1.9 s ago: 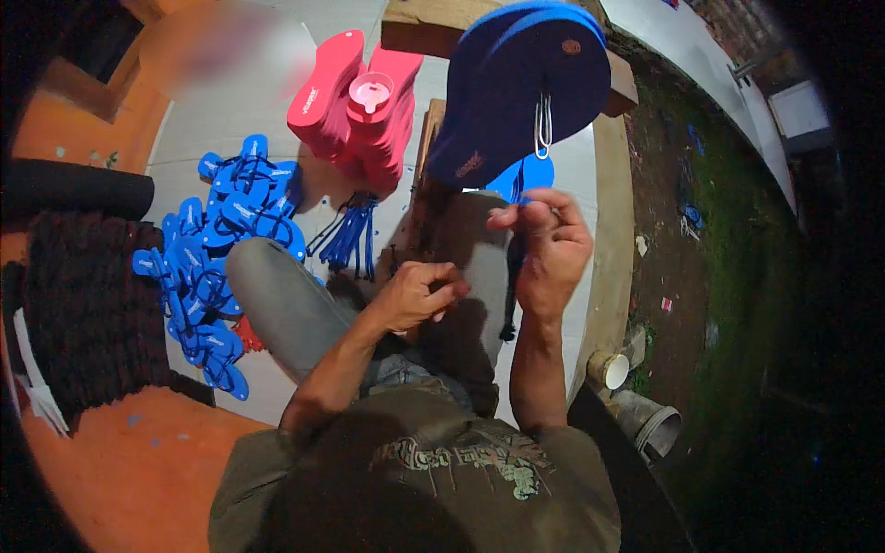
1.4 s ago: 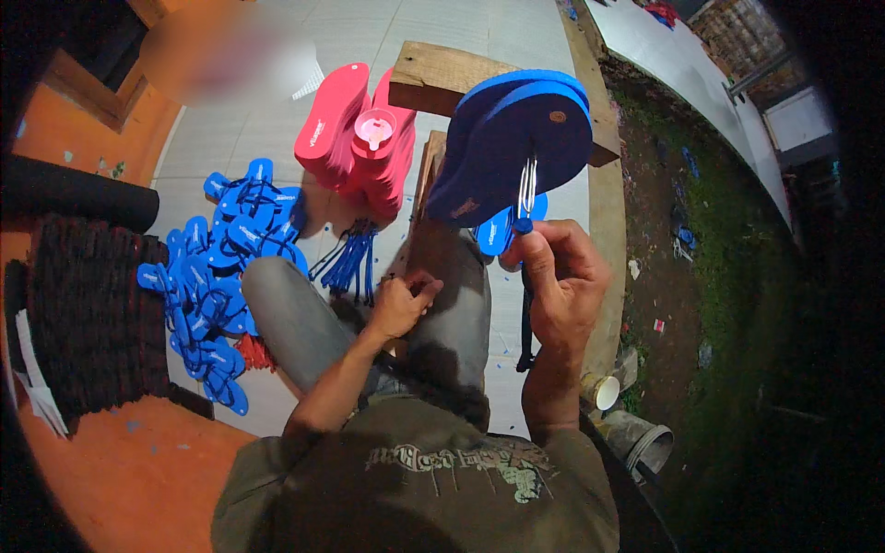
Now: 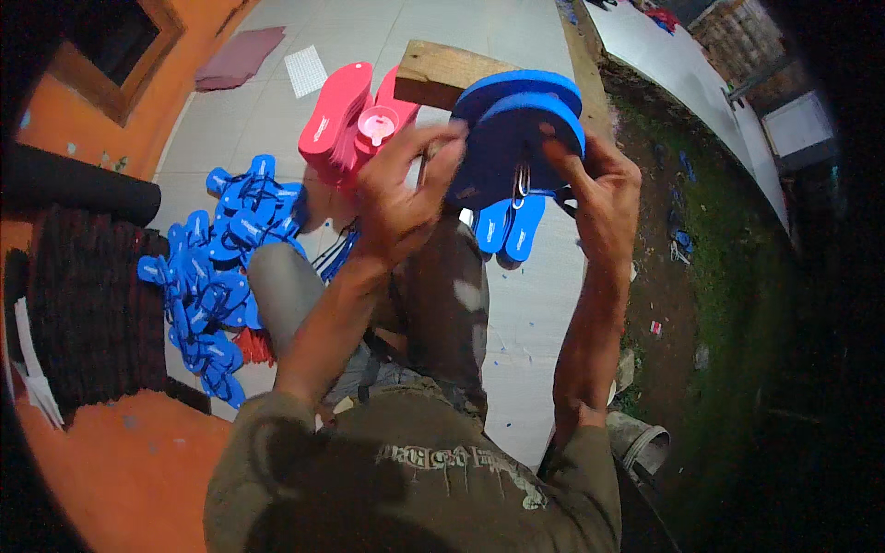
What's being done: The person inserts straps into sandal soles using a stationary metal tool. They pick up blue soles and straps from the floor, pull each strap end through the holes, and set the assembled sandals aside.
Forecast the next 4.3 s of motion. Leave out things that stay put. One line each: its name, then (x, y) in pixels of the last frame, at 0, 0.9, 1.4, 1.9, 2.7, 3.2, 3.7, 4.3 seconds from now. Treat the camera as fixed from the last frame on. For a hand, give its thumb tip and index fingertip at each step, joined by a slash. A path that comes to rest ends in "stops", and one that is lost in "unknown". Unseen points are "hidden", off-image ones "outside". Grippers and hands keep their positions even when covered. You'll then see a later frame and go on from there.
blue sandal sole: (509, 152) (473, 273) (453, 253) (498, 234) (496, 136) stops
blue V-shaped sandal strap: (560, 200) (457, 346) (424, 381) (436, 306) (449, 218) (464, 281) (449, 227) (452, 270)
left hand: (462, 145)/(452, 136) (411, 293)/(393, 274) (463, 242)/(440, 189) (487, 257)/(510, 232) (447, 205)/(425, 197) (425, 298)/(424, 288) (327, 208)/(341, 202) (482, 250)/(475, 244)
right hand: (549, 148)/(548, 126) (539, 257)/(526, 251) (474, 267)/(486, 241) (528, 259)/(529, 230) (445, 227)/(447, 217) (477, 334)/(468, 328) (567, 295)/(563, 288) (457, 287)/(489, 248)

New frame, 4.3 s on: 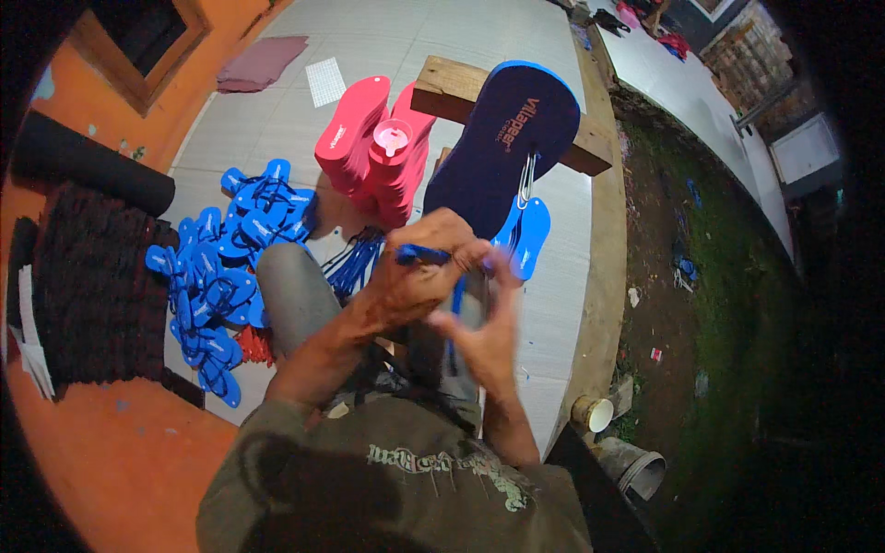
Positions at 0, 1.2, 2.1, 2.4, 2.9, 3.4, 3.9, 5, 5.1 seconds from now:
blue sandal sole: (505, 149) (523, 158) (517, 167) (522, 165) (534, 164) (544, 123) (562, 56) (580, 30) (580, 30)
blue V-shaped sandal strap: (454, 274) (556, 242) (526, 140) (516, 145) (580, 74) (564, 43) (553, 23) (595, 3) outside
left hand: (483, 256)/(477, 250) (556, 134)/(523, 116) (547, 101)/(527, 106) (529, 111)/(528, 118) (523, 180)/(499, 159) (501, 163)/(510, 144) (518, 94)/(498, 89) (516, 141)/(482, 165) (518, 121)/(482, 156)
right hand: (458, 292)/(490, 256) (528, 227)/(516, 211) (535, 194)/(519, 210) (562, 140)/(546, 137) (538, 208)/(532, 188) (545, 187)/(561, 172) (553, 100)/(573, 88) (544, 105)/(559, 87) (544, 102)/(560, 84)

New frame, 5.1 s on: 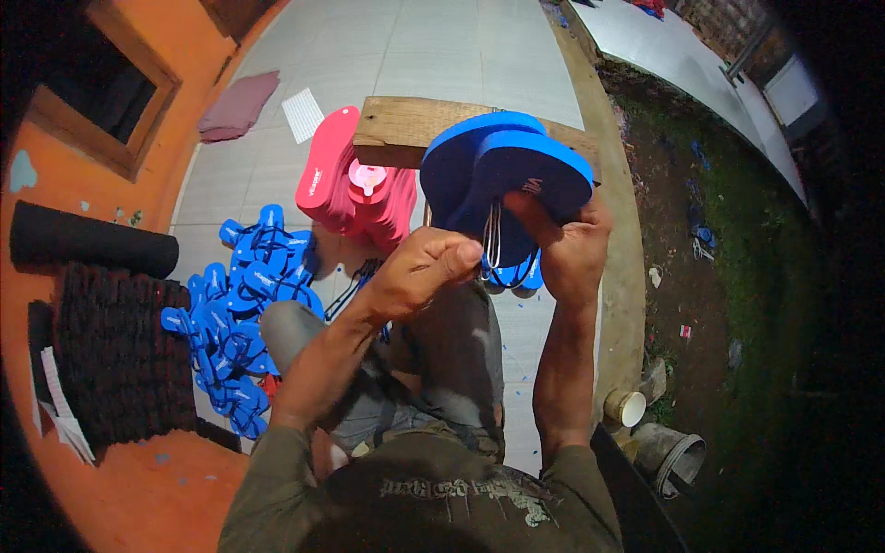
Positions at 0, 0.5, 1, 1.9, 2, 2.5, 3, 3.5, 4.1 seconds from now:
blue sandal sole: (523, 196) (514, 236) (476, 314) (440, 338) (429, 337) (316, 307) (410, 356) stops
blue sandal sole: (456, 163) (456, 163) (456, 163) (456, 163) (456, 163) (456, 163) (456, 163) (456, 163) (508, 160)
blue V-shaped sandal strap: (512, 281) (451, 425) (427, 427) (404, 378) (389, 393) (314, 322) (407, 363) stops
blue V-shaped sandal strap: hidden hidden hidden hidden hidden hidden (444, 326) (457, 250) (353, 224)
left hand: (478, 245)/(448, 279) (477, 221)/(469, 248) (488, 183)/(481, 159) (426, 369)/(411, 358) (413, 361)/(399, 345) (307, 293)/(297, 274) (421, 293)/(422, 290) (451, 261)/(449, 246) (498, 248)/(503, 231)
right hand: (510, 201)/(529, 164) (514, 196)/(526, 166) (551, 208)/(539, 189) (485, 303)/(487, 292) (483, 297)/(485, 286) (422, 344)/(430, 332) (444, 354)/(454, 348) (509, 263)/(532, 236) (527, 117)/(533, 117)

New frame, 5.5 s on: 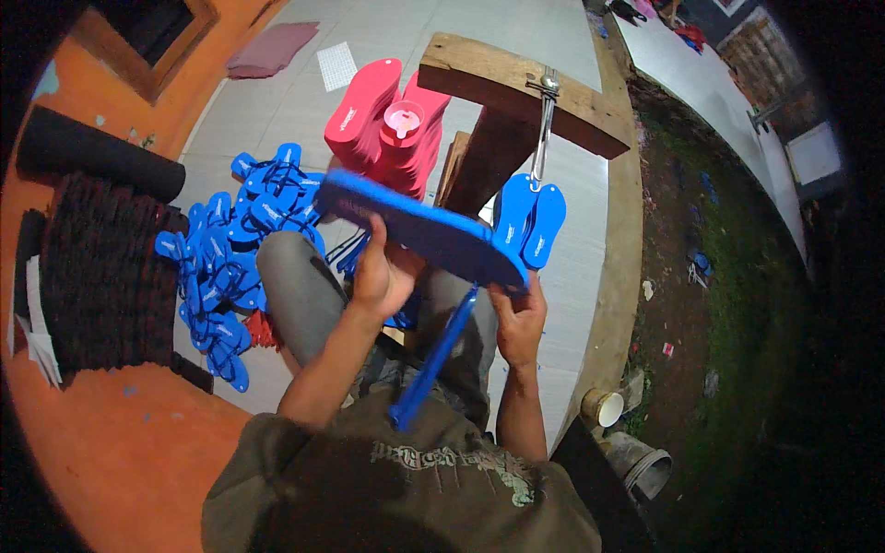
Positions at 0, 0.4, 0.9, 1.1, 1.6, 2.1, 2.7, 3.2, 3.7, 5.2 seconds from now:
blue sandal sole: (422, 232) (505, 260) (508, 207) (519, 203) (525, 121) (522, 134) (522, 134) (515, 131) (509, 132) (527, 273)
blue V-shaped sandal strap: (436, 357) (454, 327) (457, 289) (458, 277) (459, 254) (472, 254) (470, 222) (503, 220) (501, 215) (453, 258)
left hand: (377, 221)/(414, 207) (489, 256)/(496, 229) (501, 230)/(516, 206) (505, 230)/(518, 194) (474, 163)/(440, 155) (446, 271)/(443, 260) (403, 179)/(407, 167) (575, 60)/(544, 60) (577, 70)/(541, 65) (499, 242)/(513, 212)
right hand: (489, 294)/(506, 265) (514, 253)/(519, 231) (535, 243)/(543, 218) (544, 234)/(549, 214) (501, 195)/(512, 197) (488, 300)/(489, 282) (606, 250)/(595, 236) (558, 198)/(541, 191) (550, 201)/(523, 206) (545, 250)/(561, 237)

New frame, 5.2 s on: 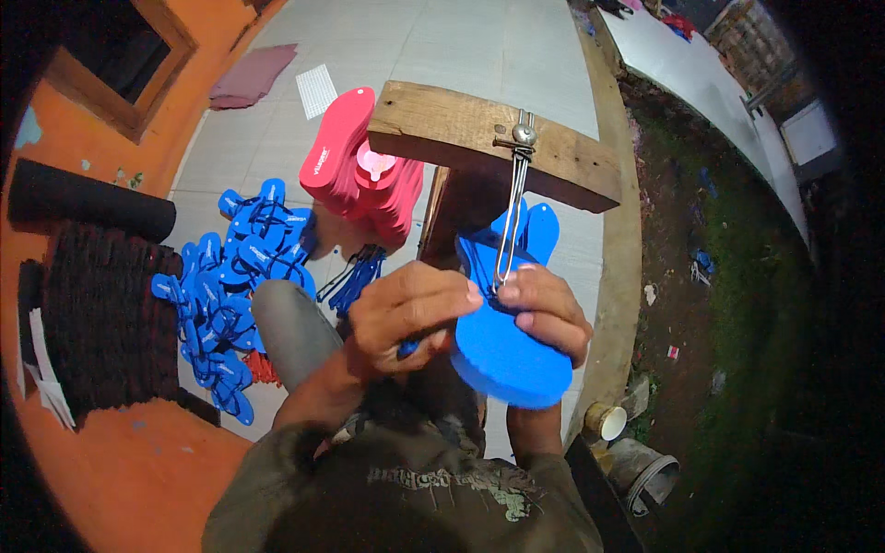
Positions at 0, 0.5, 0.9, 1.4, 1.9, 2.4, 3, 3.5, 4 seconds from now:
blue sandal sole: (384, 350) (384, 350) (384, 350) (384, 350) (384, 350) (384, 350) (384, 350) (384, 350) (422, 341)
blue sandal sole: (505, 329) (519, 335) (535, 259) (535, 190) (538, 196) (537, 233) (509, 369) (478, 296) (254, 301)
blue V-shaped sandal strap: (387, 350) (387, 350) (387, 350) (387, 350) (387, 350) hidden hidden hidden (420, 341)
blue V-shaped sandal strap: (411, 347) (418, 334) (466, 344) (422, 274) (493, 287) (478, 292) (468, 406) (445, 320) (238, 315)
left hand: (459, 326)/(473, 294) (481, 321)/(485, 289) (504, 258)/(486, 233) (396, 268)/(400, 249) (489, 302)/(468, 282) (470, 202)/(459, 198) (464, 391)/(477, 359) (385, 320)/(379, 286) (180, 316)/(182, 300)
right hand: (510, 330)/(528, 315) (518, 323)/(537, 311) (513, 268)/(555, 217) (527, 177)/(557, 149) (528, 184)/(553, 152) (528, 224)/(540, 192) (503, 382)/(511, 359) (535, 311)/(533, 283) (384, 328)/(388, 305)

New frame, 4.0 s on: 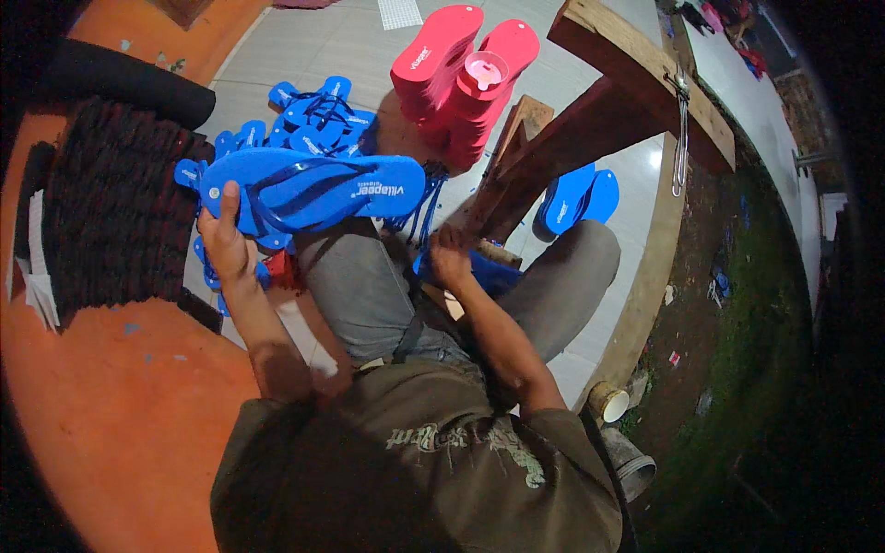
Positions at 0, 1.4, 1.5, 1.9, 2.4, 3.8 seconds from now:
blue sandal sole: (470, 270) (327, 256) (237, 203) hidden hidden hidden
blue sandal sole: (312, 191) (348, 197) (231, 166) hidden hidden hidden
blue V-shaped sandal strap: (467, 270) (338, 237) (242, 197) hidden hidden hidden
blue V-shaped sandal strap: (301, 196) (332, 194) (219, 179) hidden hidden hidden
blue sandal sole: (567, 198) (567, 198) (583, 176) (608, 248) (671, 223) (588, 125)
blue sandal sole: (599, 200) (599, 200) (599, 200) (599, 200) (599, 200) (609, 217)
left hand: (231, 186)/(234, 173) (265, 215)/(289, 195) (200, 222)/(221, 199) (454, 232)/(450, 220) (579, 270)/(609, 238) (515, 252)/(504, 234)
right hand: (431, 251)/(442, 228) (561, 206)/(583, 206) (544, 204)/(573, 200) (552, 286)/(585, 271) (609, 268)/(618, 246) (580, 242)/(612, 247)

